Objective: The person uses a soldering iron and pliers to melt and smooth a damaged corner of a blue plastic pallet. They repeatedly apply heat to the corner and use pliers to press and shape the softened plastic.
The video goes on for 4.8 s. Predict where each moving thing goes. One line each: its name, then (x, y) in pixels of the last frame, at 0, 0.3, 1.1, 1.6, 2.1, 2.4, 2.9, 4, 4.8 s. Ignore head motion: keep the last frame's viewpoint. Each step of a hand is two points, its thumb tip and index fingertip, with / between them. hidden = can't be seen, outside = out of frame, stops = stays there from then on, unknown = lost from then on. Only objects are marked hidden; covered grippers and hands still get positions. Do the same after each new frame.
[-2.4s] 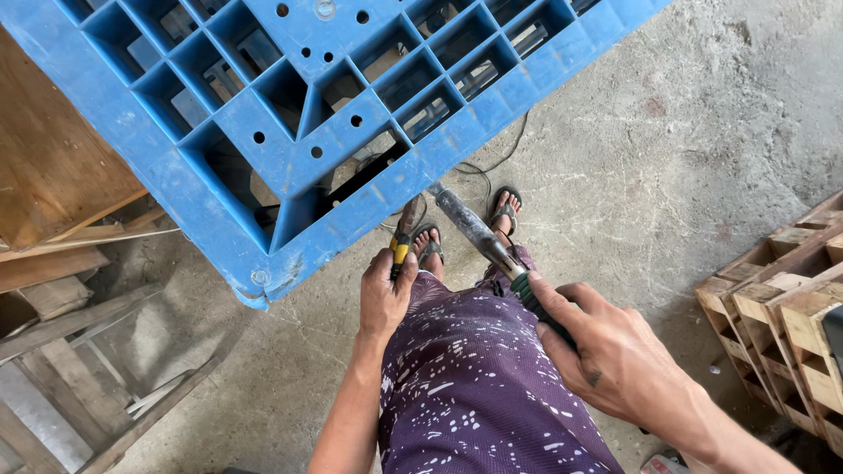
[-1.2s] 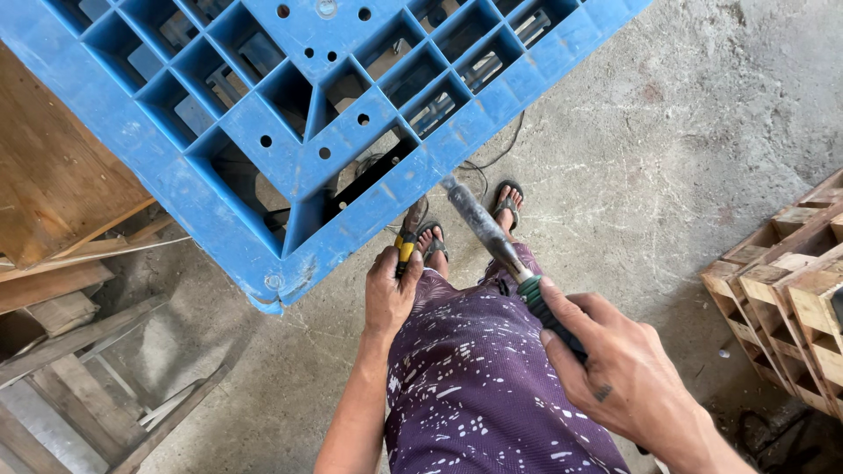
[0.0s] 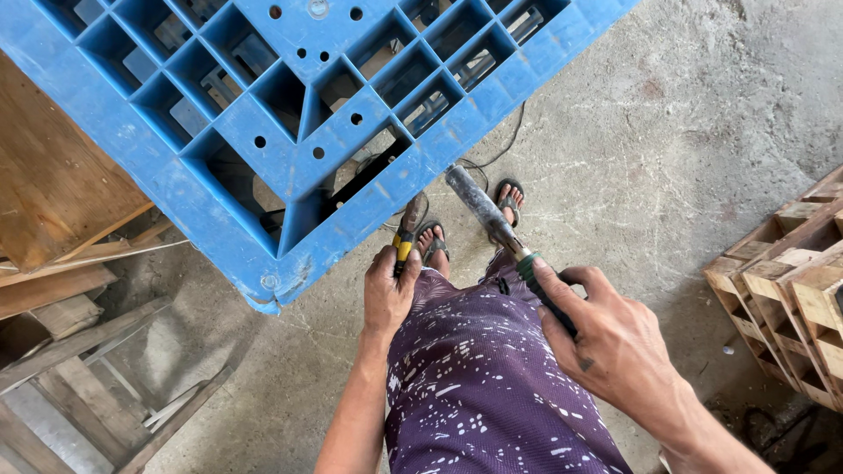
green-handled soldering iron: (520, 255) (517, 256) (519, 259) (517, 261) (516, 259) (519, 267) (513, 263) (509, 266) (518, 272)

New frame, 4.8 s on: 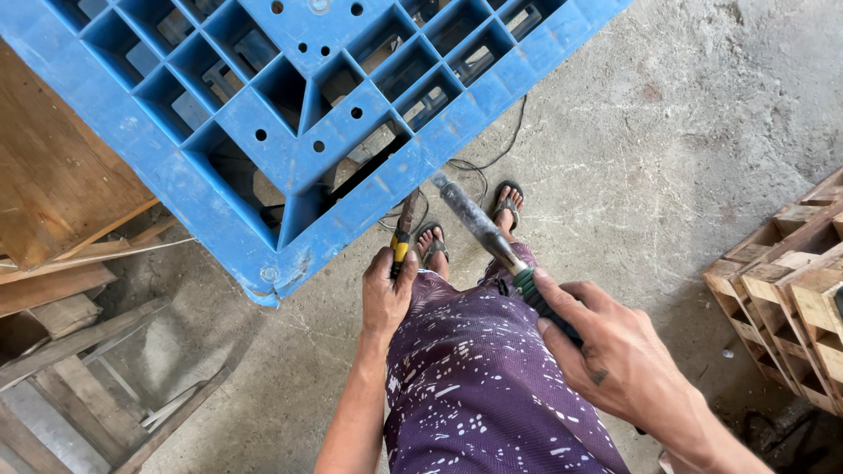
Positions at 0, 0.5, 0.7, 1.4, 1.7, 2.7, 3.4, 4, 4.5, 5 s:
green-handled soldering iron: (516, 269) (513, 263) (524, 264) (513, 260) (495, 259) (453, 239) (449, 242) (463, 246) (566, 226) (585, 143)
yellow-handled pliers: (402, 237) (397, 235) (393, 244) (325, 262) hidden hidden hidden hidden hidden (348, 293)
left hand: (414, 254)/(403, 266) (411, 255)/(399, 266) (406, 262)/(393, 273) (340, 254)/(331, 247) (322, 252)/(311, 246) (324, 252)/(313, 250) (327, 253)/(315, 252) (327, 254)/(314, 255) (335, 257)/(322, 261) (359, 288)/(360, 303)
right hand: (537, 329)/(533, 276) (536, 319)/(531, 264) (547, 318)/(541, 262) (523, 319)/(537, 270) (502, 319)/(515, 277) (448, 291)/(464, 261) (431, 298)/(458, 263) (452, 307)/(474, 258) (581, 276)/(602, 226) (632, 167)/(611, 130)

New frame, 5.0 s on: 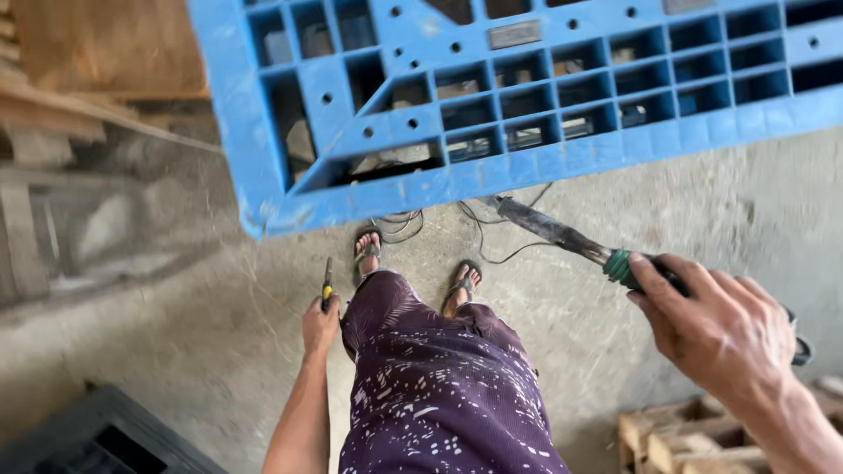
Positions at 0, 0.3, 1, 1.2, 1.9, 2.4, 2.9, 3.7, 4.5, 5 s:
green-handled soldering iron: (609, 259) (603, 224) (577, 211) (580, 205) (580, 211) (582, 216) (584, 208) (587, 207) (574, 210) (574, 202)
yellow-handled pliers: (327, 286) (359, 372) (401, 362) (408, 369) (400, 367) (404, 364) stops
left hand: (340, 286)/(333, 299) (366, 364)/(372, 379) (407, 357)/(418, 362) (412, 362)/(424, 368) (407, 360)/(418, 366) (409, 357)/(421, 363) stops
right hand: (639, 298)/(634, 259) (643, 260)/(631, 220) (642, 240)/(600, 199) (640, 240)/(609, 200) (637, 249)/(613, 209) (628, 251)/(611, 209) (639, 243)/(620, 203) (636, 245)/(620, 198) (620, 244)/(605, 200) (623, 236)/(608, 190)

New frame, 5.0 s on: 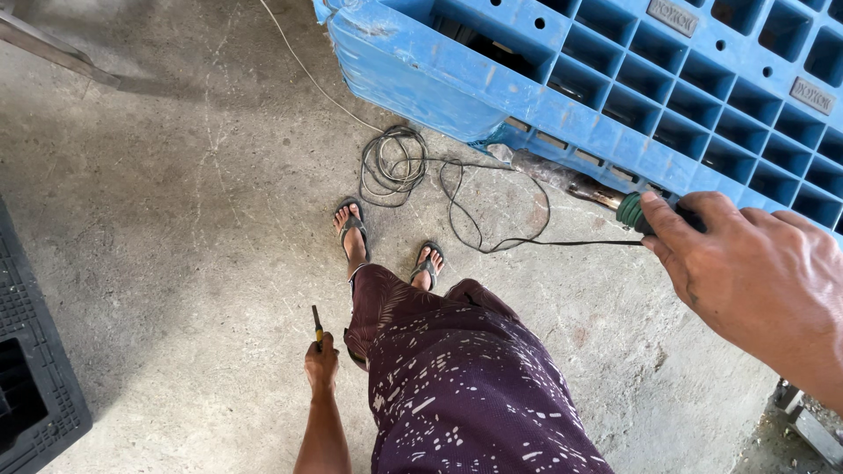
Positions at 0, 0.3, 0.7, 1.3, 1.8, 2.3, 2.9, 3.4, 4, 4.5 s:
green-handled soldering iron: (619, 204) (614, 205) (618, 202) (617, 200) (621, 200) (609, 199) (636, 212) (643, 214) stops
yellow-handled pliers: (317, 330) (319, 330) (317, 332) (319, 328) (321, 327) (320, 324) (326, 319) stops
left hand: (328, 325)/(336, 342) (328, 325)/(336, 342) (328, 326)/(335, 343) (329, 323)/(337, 341) (331, 321)/(338, 339) (331, 319)/(338, 337) (336, 312)/(342, 330) stops
right hand: (654, 254)/(655, 209) (648, 256)/(647, 209) (651, 252)/(651, 203) (650, 247)/(652, 202) (652, 248)/(657, 200) (644, 252)/(645, 203) (667, 264)/(677, 214) (672, 272)/(681, 218) (675, 280)/(688, 220) (680, 279)/(692, 220)

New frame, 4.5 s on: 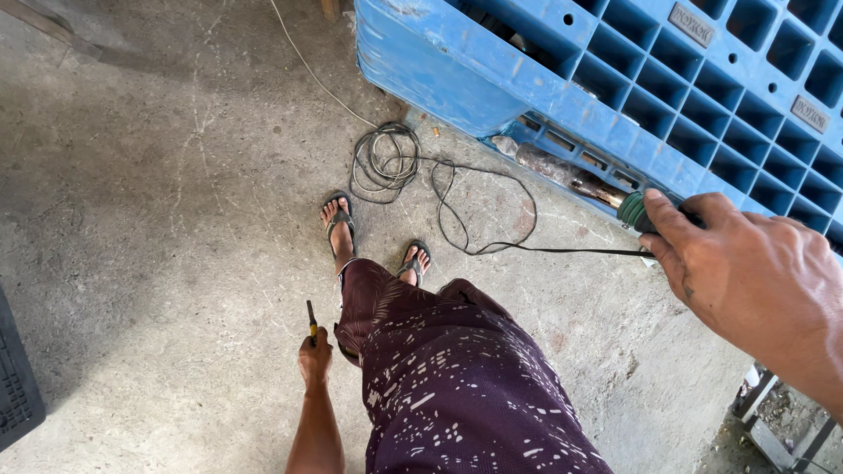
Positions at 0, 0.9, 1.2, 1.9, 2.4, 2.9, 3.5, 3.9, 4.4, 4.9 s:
green-handled soldering iron: (620, 203) (621, 180) (628, 175) (618, 173) (633, 171) (621, 171) (625, 171) (628, 169) (651, 184) (638, 179)
right hand: (652, 254)/(657, 203) (654, 222)/(658, 175) (661, 215)/(671, 170) (650, 217)/(659, 171) (670, 215)/(679, 168) (653, 217)/(659, 170) (657, 216)/(663, 166) (661, 217)/(668, 170) (683, 227)/(696, 187) (673, 220)/(683, 180)

